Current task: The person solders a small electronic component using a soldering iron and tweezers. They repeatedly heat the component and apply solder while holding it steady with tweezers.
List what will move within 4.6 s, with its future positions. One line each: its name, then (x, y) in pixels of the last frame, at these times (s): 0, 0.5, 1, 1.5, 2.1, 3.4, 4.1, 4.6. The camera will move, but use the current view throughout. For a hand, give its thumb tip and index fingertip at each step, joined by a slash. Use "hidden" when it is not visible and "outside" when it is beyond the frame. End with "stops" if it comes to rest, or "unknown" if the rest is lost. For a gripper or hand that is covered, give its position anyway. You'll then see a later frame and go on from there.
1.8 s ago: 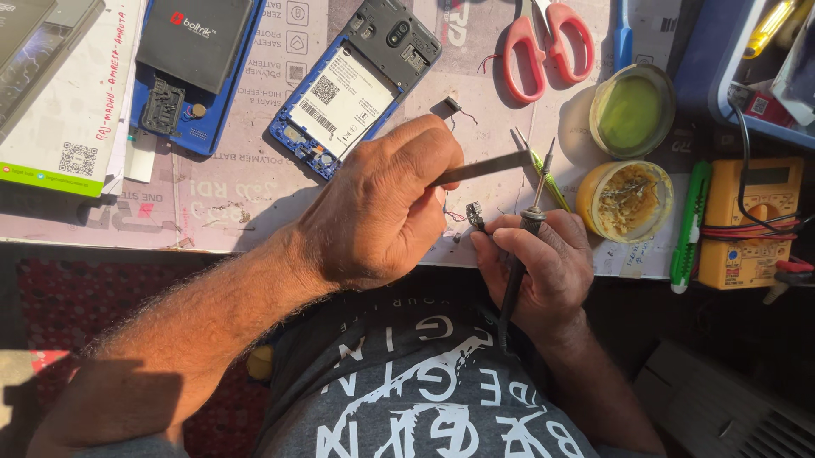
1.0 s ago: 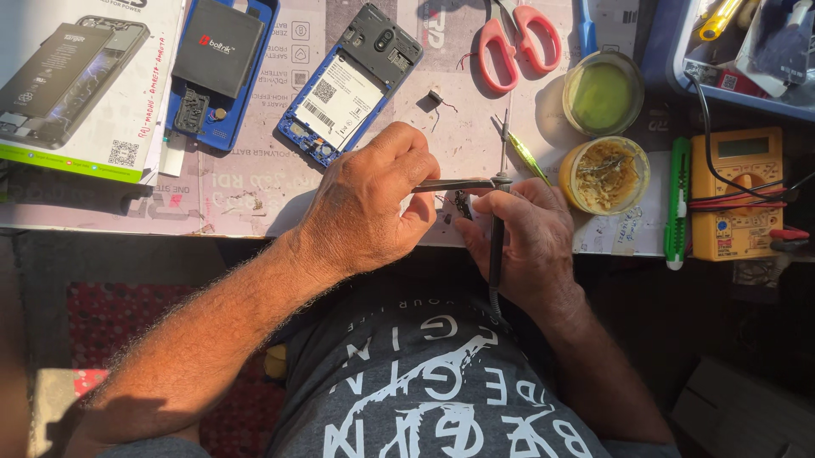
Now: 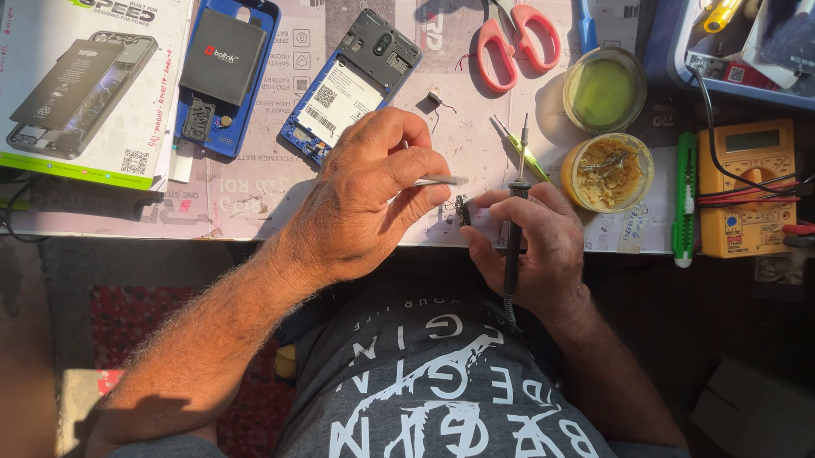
black soldering iron: (517, 216) (520, 215) (516, 218) (515, 219) (514, 221) (500, 217) stops
dark metal tweezers: (433, 181) (377, 195) (425, 150) (438, 153) (443, 165) (433, 175) (421, 183) (419, 181)
left hand: (441, 195)/(439, 177) (391, 194)/(395, 170) (452, 180)/(443, 168) (460, 191)/(449, 175) (462, 199)/(450, 181) (456, 202)/(449, 189) (450, 202)/(443, 191) (450, 200)/(439, 190)
right hand: (465, 228)/(497, 211) (474, 224)/(502, 212) (471, 225)/(499, 212) (470, 226)/(498, 212) (470, 225)/(498, 213) (459, 223)/(484, 215) stops

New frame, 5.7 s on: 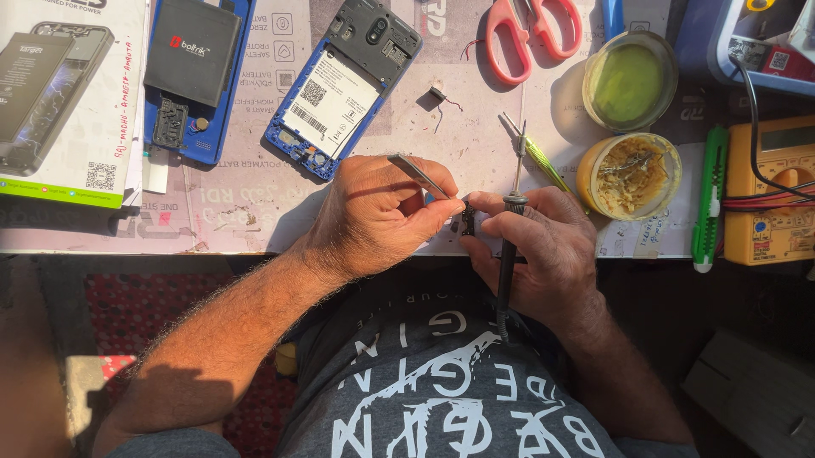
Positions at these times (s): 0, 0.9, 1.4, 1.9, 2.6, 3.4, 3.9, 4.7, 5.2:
black soldering iron: (512, 228) (553, 260) (534, 285) (497, 244) (498, 245) (528, 269) (541, 278) stops
dark metal tweezers: (420, 178) (428, 175) (427, 176) (427, 177) (427, 174) (430, 171) (432, 172) stops
right hand: (464, 239)/(493, 226) (527, 284)/(531, 248) (513, 282)/(525, 267) (462, 238)/(479, 224) (462, 239)/(478, 226) (506, 280)/(535, 243) (526, 273)/(520, 253) (515, 271)/(519, 252) (513, 270)/(517, 250)

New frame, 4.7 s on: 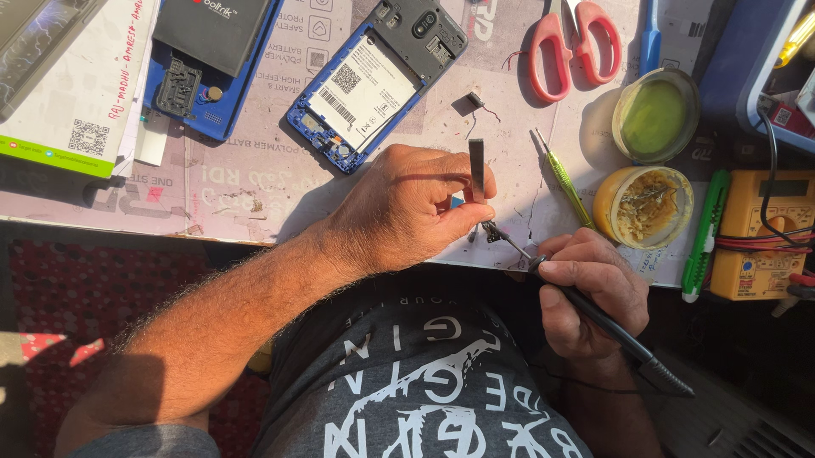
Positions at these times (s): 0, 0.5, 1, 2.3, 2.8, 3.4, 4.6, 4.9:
black soldering iron: (568, 290) (567, 289) (566, 289) (554, 293) (544, 290) (588, 287) (528, 250) (528, 249)
right hand: (546, 281)/(552, 262) (544, 279)/(551, 260) (544, 279)/(551, 261) (527, 279)/(533, 261) (516, 273)/(519, 261) (568, 285)/(585, 260) (485, 239)/(512, 230) (483, 240)/(511, 231)

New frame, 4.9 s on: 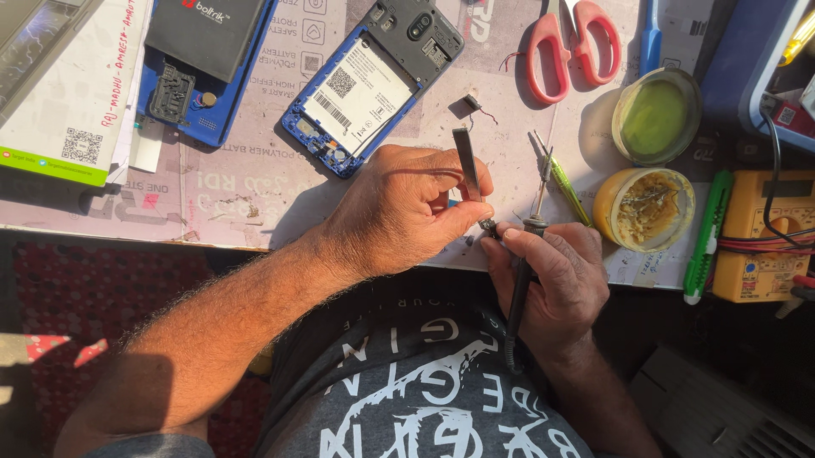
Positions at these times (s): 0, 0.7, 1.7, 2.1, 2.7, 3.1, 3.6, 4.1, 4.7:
black soldering iron: (528, 252) (526, 252) (563, 306) (557, 296) (556, 295) (557, 295) (556, 294) (580, 272) (529, 250)
right hand: (483, 242)/(512, 235) (481, 242)/(508, 233) (530, 283)/(540, 274) (529, 273)/(540, 266) (529, 271)/(540, 265) (532, 270)/(543, 263) (530, 270)/(541, 263) (544, 277)/(561, 247) (482, 237)/(510, 225)

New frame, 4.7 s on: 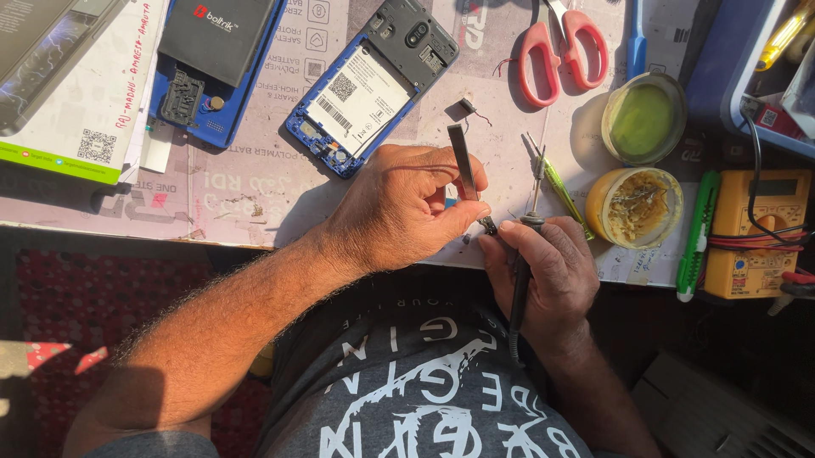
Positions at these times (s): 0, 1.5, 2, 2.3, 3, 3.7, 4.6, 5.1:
black soldering iron: (527, 249) (542, 243) (569, 237) (569, 228) (568, 225) (579, 222) stops
dark metal tweezers: (462, 163) (491, 170) (499, 194) (492, 189) (484, 175) (482, 159) (484, 152) (483, 150)
small black circuit board: (488, 225) (503, 231) (509, 239) (509, 233) (509, 231) (521, 227) (527, 226) (531, 222)
left hand: (483, 208)/(478, 183) (477, 206)/(471, 195) (491, 227)/(483, 218) (488, 226)/(478, 219) (483, 226)/(460, 218) (490, 221)/(461, 208) (495, 215)/(471, 205) (498, 214)/(473, 204)
right hand: (482, 238)/(509, 224) (485, 244)/(533, 230) (501, 249)/(562, 224) (498, 246)/(563, 211) (504, 242)/(561, 202) (515, 240)/(571, 196) (521, 238)/(579, 195) (517, 232)/(585, 192)

